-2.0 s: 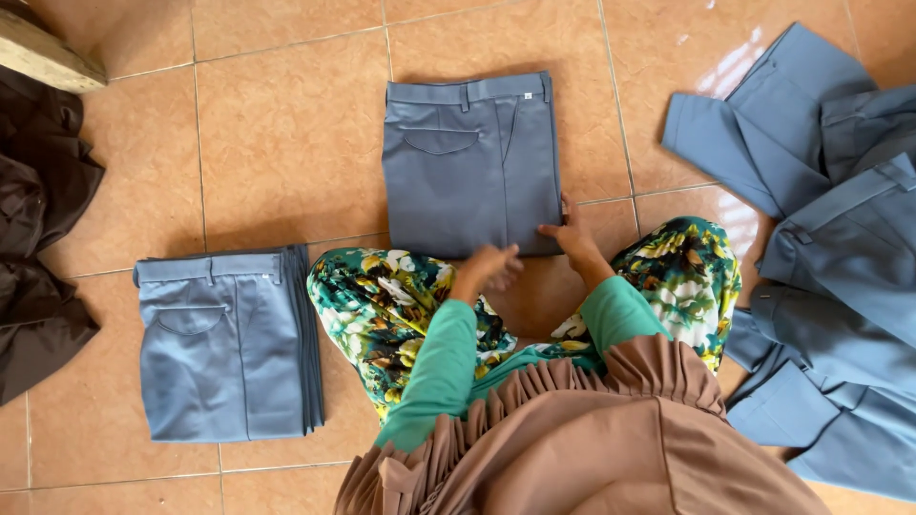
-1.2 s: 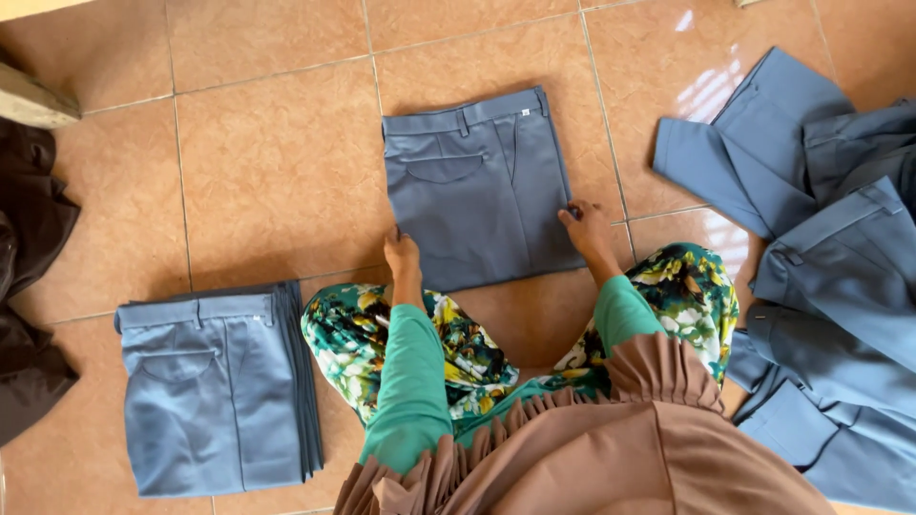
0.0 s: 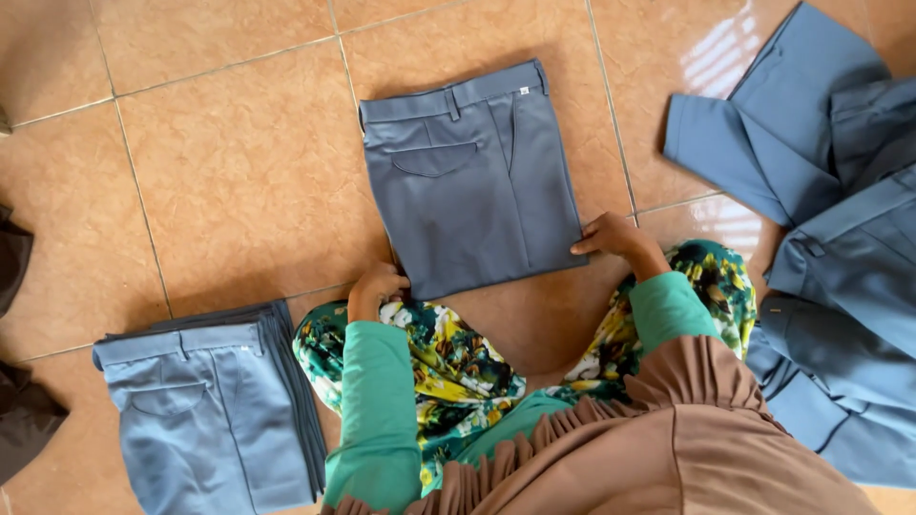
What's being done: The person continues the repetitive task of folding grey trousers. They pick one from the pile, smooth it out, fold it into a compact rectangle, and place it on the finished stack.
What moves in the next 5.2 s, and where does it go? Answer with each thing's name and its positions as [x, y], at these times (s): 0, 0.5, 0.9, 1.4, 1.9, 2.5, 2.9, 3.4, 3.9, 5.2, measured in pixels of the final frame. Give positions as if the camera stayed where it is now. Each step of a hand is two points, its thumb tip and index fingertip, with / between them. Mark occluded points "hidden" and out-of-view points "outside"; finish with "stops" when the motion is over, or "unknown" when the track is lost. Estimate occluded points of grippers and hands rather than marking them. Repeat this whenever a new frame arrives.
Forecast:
grey-blue trousers: [472, 182] [468, 175] [470, 179] [470, 179] [470, 179] [486, 187] [481, 187] [269, 265] [216, 414] [211, 426]
left hand: [416, 281]/[398, 271] [396, 271]/[385, 259] [394, 228]/[376, 226] [444, 211]/[428, 185] [468, 192]/[450, 162] [427, 205]/[390, 214] [420, 194]/[403, 202] [188, 280]/[172, 291] [158, 452]/[144, 461] [234, 370]/[197, 372]
right hand: [572, 250]/[584, 243] [571, 240]/[589, 240] [569, 185]/[587, 174] [519, 188]/[533, 154] [497, 180]/[505, 143] [536, 164]/[560, 135] [513, 165]/[541, 137] [310, 260]/[319, 233] [275, 422]/[284, 384] [238, 366]/[205, 345]

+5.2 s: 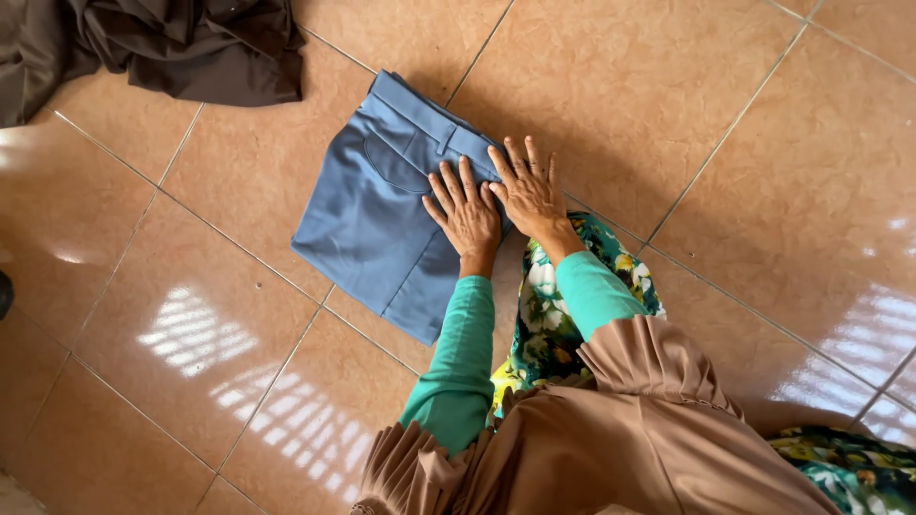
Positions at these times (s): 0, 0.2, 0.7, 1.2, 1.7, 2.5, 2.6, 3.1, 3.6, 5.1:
grey-blue trousers: outside outside outside outside outside outside outside outside outside [718, 232]
left hand: [486, 185]/[462, 160] [487, 186]/[463, 161] [613, 163]/[595, 131] [721, 216]/[709, 182] outside outside outside outside outside [566, 113]/[536, 127]
right hand: [493, 185]/[490, 147] [494, 185]/[492, 147] [630, 169]/[659, 134] [765, 234]/[803, 211] outside outside outside outside outside [744, 309]/[748, 265]

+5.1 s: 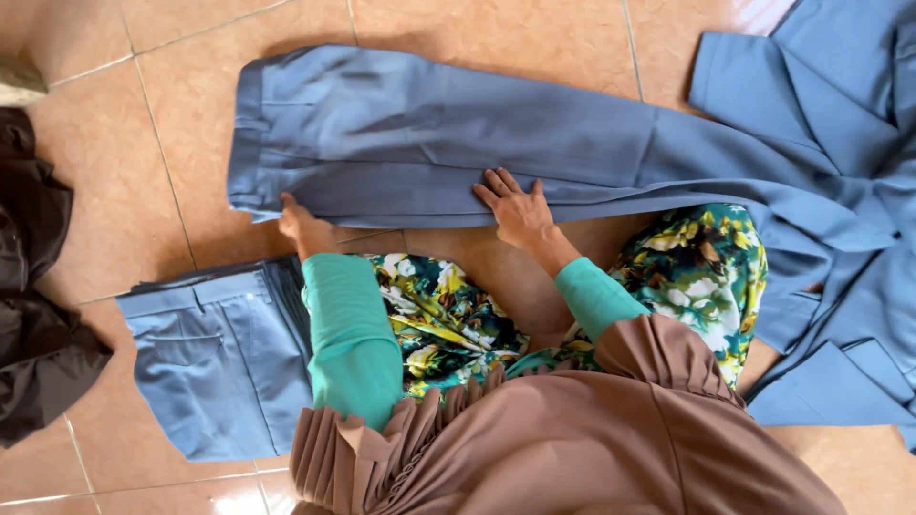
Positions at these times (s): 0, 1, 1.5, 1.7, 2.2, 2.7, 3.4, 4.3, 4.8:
grey-blue trousers: [494, 147] [401, 157] [391, 166] [389, 166] [395, 167] [394, 168] [397, 172] [362, 165] [373, 162]
left hand: [285, 193]/[287, 214] [251, 196]/[275, 194] [360, 207]/[376, 231] [375, 216]/[355, 237] [437, 225]/[436, 219] [440, 220]/[436, 218] [450, 228]/[465, 252] [371, 162]/[397, 178] [388, 141]/[396, 149]
right hand: [508, 219]/[477, 187] [523, 213]/[505, 195] [530, 210]/[512, 196] [544, 220]/[523, 206] [556, 200]/[553, 196] [592, 173]/[580, 181] [576, 199]/[576, 203] [519, 220]/[531, 220] [562, 215]/[541, 201]

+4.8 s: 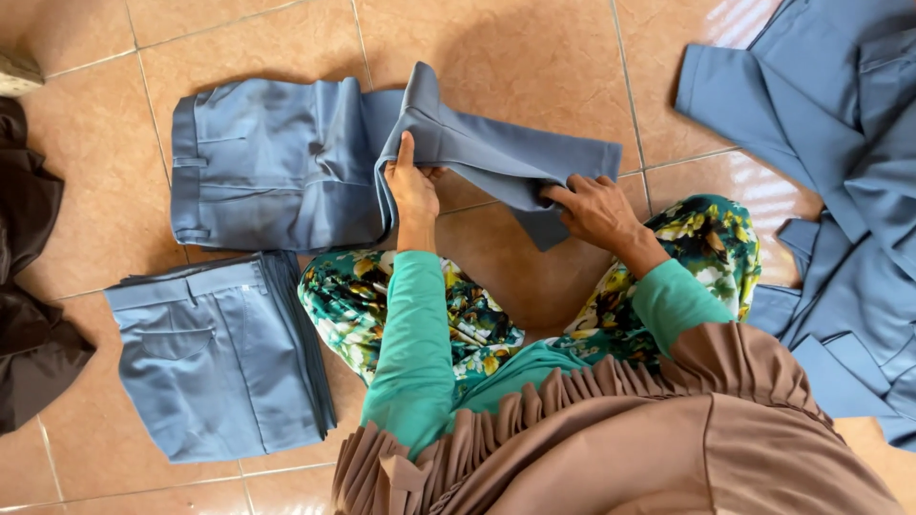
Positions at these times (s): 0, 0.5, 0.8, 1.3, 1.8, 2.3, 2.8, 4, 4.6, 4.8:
grey-blue trousers: [386, 154] [384, 106] [393, 112] [379, 141] [377, 139] [373, 150] [374, 148] [389, 145] [389, 145] [386, 152]
left hand: [402, 134]/[408, 144] [351, 67]/[357, 78] [330, 112]/[319, 117] [409, 199]/[399, 199] [395, 187]/[391, 183] [365, 206]/[365, 202] [383, 211]/[384, 206] [487, 131]/[483, 102] [483, 126]/[474, 97] [427, 139]/[409, 112]
right hand: [570, 208]/[549, 193] [659, 120]/[664, 121] [604, 166]/[588, 163] [588, 121]/[593, 115] [561, 106]/[575, 92] [555, 172]/[571, 158] [569, 170]/[589, 160] [537, 121]/[546, 92] [556, 118]/[568, 90] [581, 129]/[606, 93]

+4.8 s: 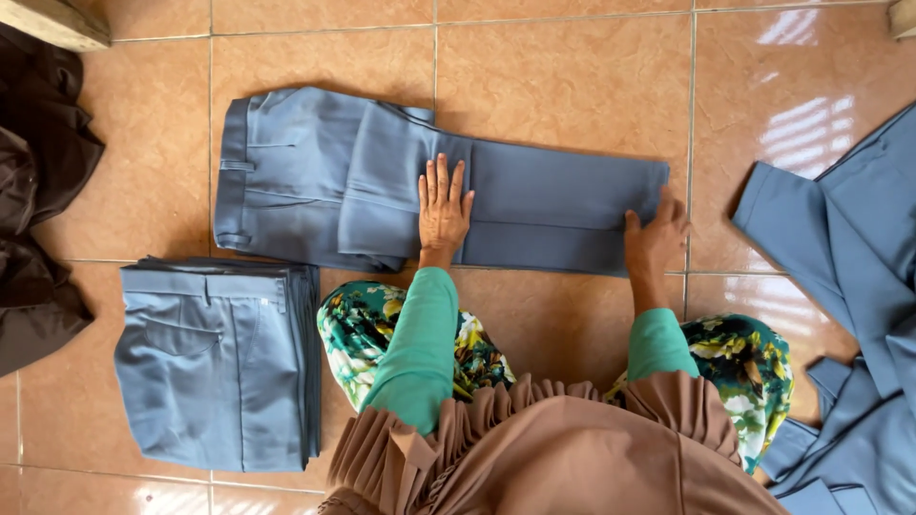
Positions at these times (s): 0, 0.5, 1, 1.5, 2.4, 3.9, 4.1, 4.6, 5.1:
grey-blue trousers: [429, 193] [458, 194] [570, 222] [480, 199] [484, 201] [540, 226] [541, 220] [543, 222] [460, 249]
left hand: [473, 190]/[463, 161] [509, 215]/[494, 196] [695, 253]/[689, 237] [509, 212]/[491, 210] [529, 216]/[526, 185] [461, 247]/[446, 239] [451, 255]/[433, 245] [483, 281]/[449, 259] [432, 288]/[422, 262]
right hand: [628, 215]/[662, 188] [671, 207]/[698, 187] [867, 200]/[894, 163] [576, 213]/[590, 193] [669, 215]/[694, 192] [576, 272]/[596, 245] [571, 286]/[586, 253] [553, 324]/[587, 267] [544, 312]/[535, 285]

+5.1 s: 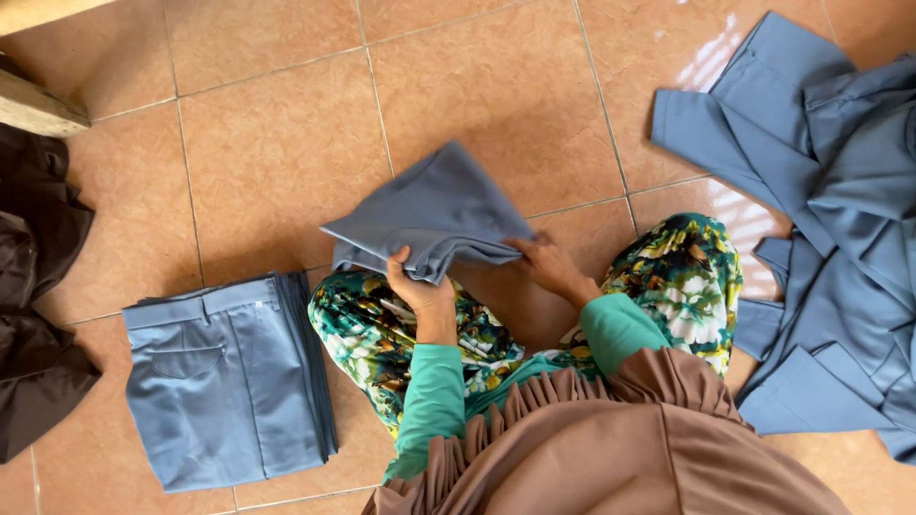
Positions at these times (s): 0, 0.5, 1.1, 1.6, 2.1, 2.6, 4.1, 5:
grey-blue trousers: [426, 217] [464, 179] [481, 184] [481, 184] [493, 191] [480, 188] [208, 394] [208, 394]
left hand: [405, 244]/[394, 232] [522, 208]/[506, 191] [510, 226]/[492, 198] [420, 193]/[399, 175] [453, 217]/[423, 226] [436, 206]/[416, 200] [158, 418]/[100, 416] [232, 311]/[211, 303]
right hand: [516, 260]/[502, 238] [532, 233]/[538, 214] [520, 207]/[526, 177] [517, 205]/[526, 177] [541, 182]/[563, 163] [518, 172]/[519, 159] [285, 339]/[282, 308] [250, 303]/[246, 276]

